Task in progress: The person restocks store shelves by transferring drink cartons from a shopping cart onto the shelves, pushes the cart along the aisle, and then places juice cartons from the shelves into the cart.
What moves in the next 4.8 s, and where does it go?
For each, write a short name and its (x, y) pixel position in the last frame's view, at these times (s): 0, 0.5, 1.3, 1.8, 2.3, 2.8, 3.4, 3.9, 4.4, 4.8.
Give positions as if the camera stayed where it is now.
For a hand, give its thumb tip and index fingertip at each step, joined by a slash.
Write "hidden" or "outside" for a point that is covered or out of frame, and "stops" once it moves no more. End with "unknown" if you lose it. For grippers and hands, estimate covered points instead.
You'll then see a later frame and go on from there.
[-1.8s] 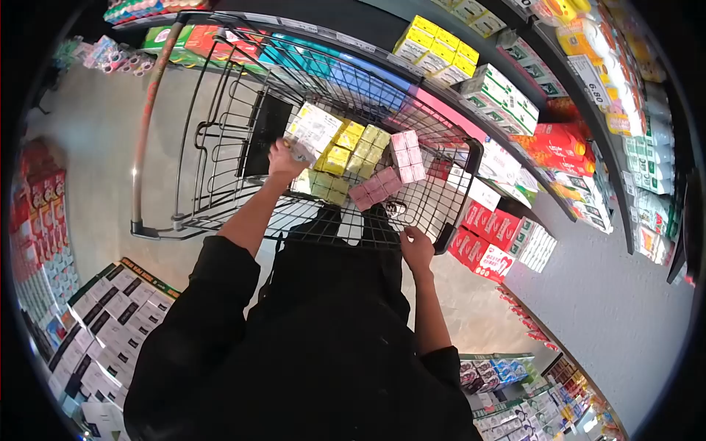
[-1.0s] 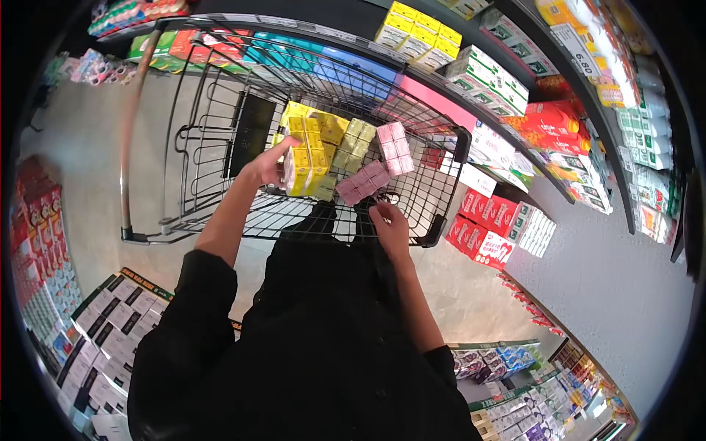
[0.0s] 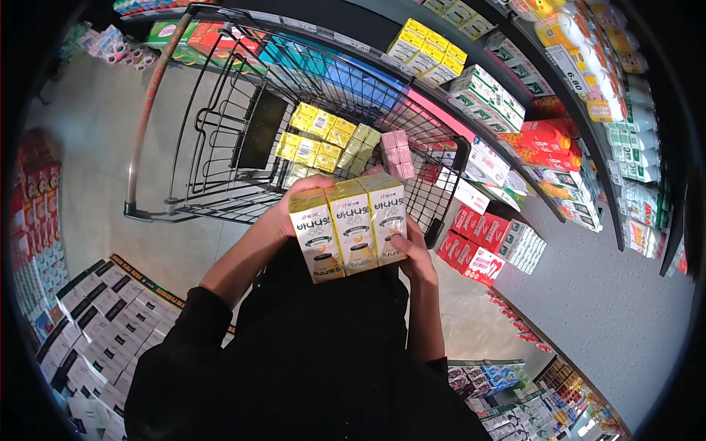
yellow banana milk multipack: (350, 228) (355, 228) (352, 220) (394, 146) (457, 41) (448, 44) (447, 44) (453, 38) stops
left hand: (325, 176)/(351, 192) (336, 178)/(359, 194) (317, 183)/(339, 190) (367, 93)/(385, 105) outside outside/(437, 6) (423, 7)/(444, 23) (407, 24)/(410, 35) (278, 128)/(281, 128) (270, 206)/(269, 203)
right hand: (395, 236)/(384, 208) (391, 229)/(382, 212) (388, 214)/(377, 213) (444, 144)/(417, 135) (504, 56)/(491, 42) (492, 49)/(483, 39) (479, 60)/(464, 51) (478, 74)/(461, 68) (395, 235)/(398, 231) (381, 231)/(385, 230)

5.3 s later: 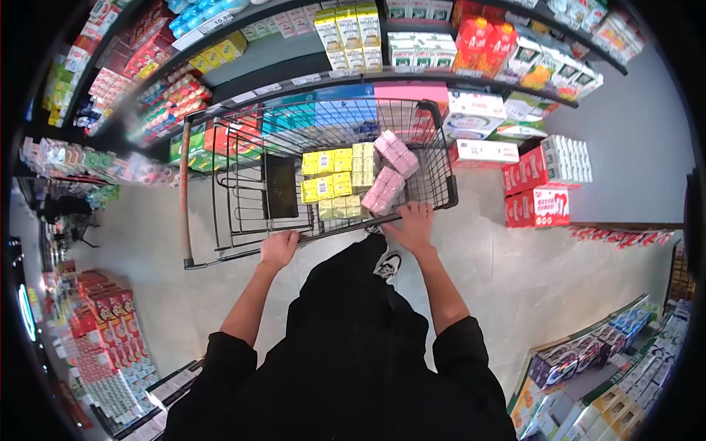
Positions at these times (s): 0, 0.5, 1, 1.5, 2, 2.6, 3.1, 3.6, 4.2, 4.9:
black wire shopping cart: (325, 174) (317, 189) (298, 181) (266, 171) (257, 169) stops
pink strawberry milk multipack: (396, 154) (396, 154) (396, 154) (396, 154) (396, 154) (396, 154) (354, 149) (364, 146) (267, 197) (235, 188)
left hand: (294, 234)/(292, 240) (292, 249)/(291, 246) (276, 246)/(280, 246) (249, 224)/(248, 228) (236, 213)/(235, 216) (236, 215)/(235, 216) (231, 214)/(231, 215) (233, 217)/(233, 217) (195, 168)/(214, 163) (175, 165)/(194, 155)
right hand: (386, 228)/(401, 214) (382, 235)/(400, 223) (366, 236)/(380, 225) (337, 222)/(352, 215) (336, 217)/(336, 204) (336, 166)/(352, 153) (329, 156)/(346, 135) (334, 142)/(352, 130) (232, 183)/(241, 169) (206, 168)/(216, 153)

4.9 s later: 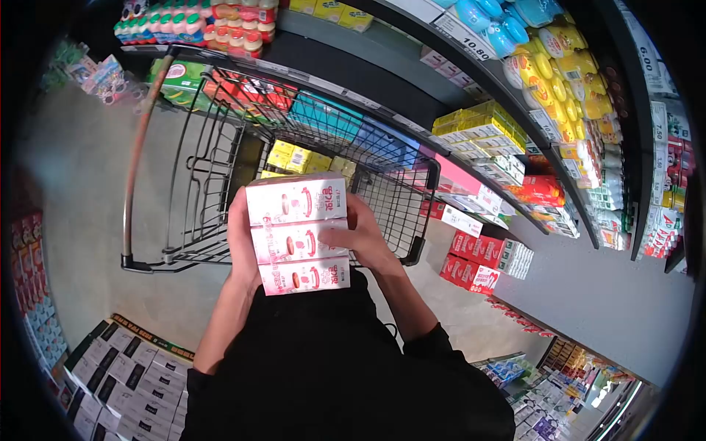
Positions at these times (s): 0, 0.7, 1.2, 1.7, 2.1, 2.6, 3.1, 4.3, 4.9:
pink strawberry milk multipack: (300, 234) (304, 234) (257, 245) (252, 258) (256, 258) (257, 262) (286, 246) (418, 99) (422, 110)
left hand: (241, 189)/(281, 185) (341, 209)/(313, 183) (271, 232)/(287, 218) (250, 251)/(264, 236) (254, 252)/(266, 237) (253, 261)/(262, 244) (296, 242)/(303, 222) (273, 256)/(263, 234) (272, 252)/(265, 236)
right hand: (320, 239)/(317, 197) (359, 245)/(337, 216) (410, 128)/(431, 112) (429, 110)/(451, 105) (434, 109)/(454, 109) (436, 107)/(455, 109) (386, 177)/(371, 170) (421, 110)/(424, 87) (435, 118)/(425, 94)

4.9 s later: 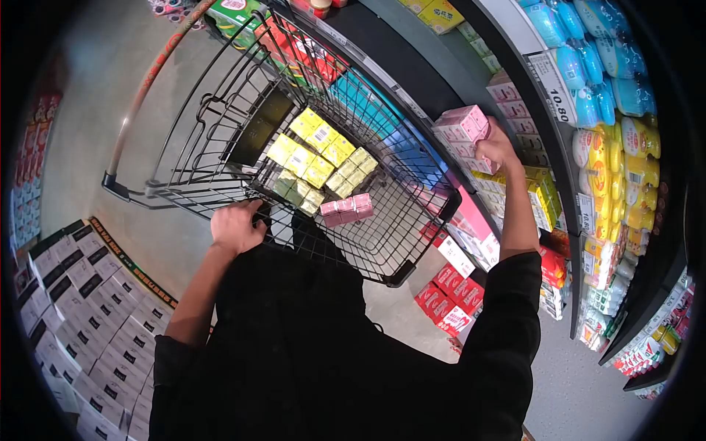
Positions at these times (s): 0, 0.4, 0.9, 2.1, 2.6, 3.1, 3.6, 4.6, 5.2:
pink strawberry milk multipack: (346, 209) (346, 209) (346, 209) (346, 209) (345, 211) (345, 219) (344, 219) (426, 214) (503, 152)
right hand: (479, 153)/(479, 125) (480, 157)/(480, 125) (473, 157)/(475, 122) (352, 205)/(358, 210) (356, 191)/(360, 202) (354, 204)/(365, 218) (349, 200)/(365, 220) (453, 237)/(447, 223) (528, 170)/(517, 153)

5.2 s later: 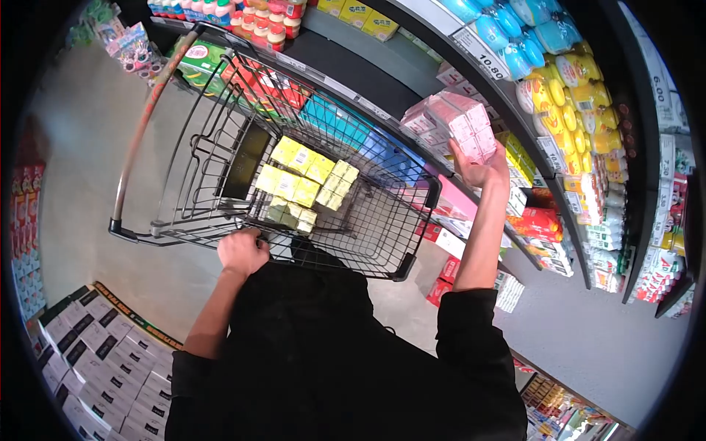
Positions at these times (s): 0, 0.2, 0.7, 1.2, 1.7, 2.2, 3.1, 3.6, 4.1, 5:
pink strawberry milk multipack: (463, 127) (458, 123) (460, 119) (458, 109) (459, 113) (444, 120) (313, 244) (348, 241) (423, 155) (452, 116)
left hand: (260, 243)/(256, 239) (259, 243)/(255, 239) (260, 244)/(255, 241) (260, 244)/(255, 242) (260, 243)/(256, 240) (258, 243)/(255, 240) (284, 209)/(306, 202) (345, 238)/(312, 181) (247, 244)/(246, 228) (252, 243)/(252, 236)
right hand: (490, 136)/(475, 124) (483, 131)/(470, 120) (487, 131)/(477, 127) (482, 120)/(483, 118) (469, 123)/(478, 116) (457, 136)/(468, 110) (384, 267)/(377, 219) (362, 264)/(359, 213) (435, 180)/(444, 141) (464, 125)/(463, 127)

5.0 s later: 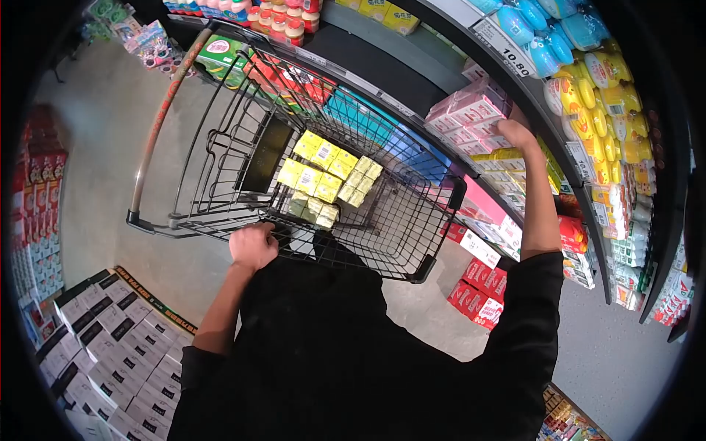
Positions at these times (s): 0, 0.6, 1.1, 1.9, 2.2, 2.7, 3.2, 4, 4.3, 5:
black wire shopping cart: (303, 168) (303, 168) (303, 168) (303, 168) (306, 171) (296, 177) (285, 181) (236, 169) (230, 161) (247, 151)
left hand: (269, 238)/(270, 231) (272, 241)/(274, 234) (271, 242)/(274, 234) (272, 241)/(272, 235) (270, 241)/(271, 236) (277, 242)/(268, 232) (267, 249)/(253, 250) (202, 233)/(198, 234) (201, 223)/(197, 226) (210, 211)/(204, 215)
right hand: (491, 125)/(489, 126) (473, 118)/(483, 119) (472, 116)/(481, 119) (417, 152)/(438, 129) (341, 248)/(345, 240) (378, 256)/(383, 259) (386, 254)/(389, 267) (330, 248)/(333, 258) (334, 237)/(334, 246) (328, 229)/(333, 238)

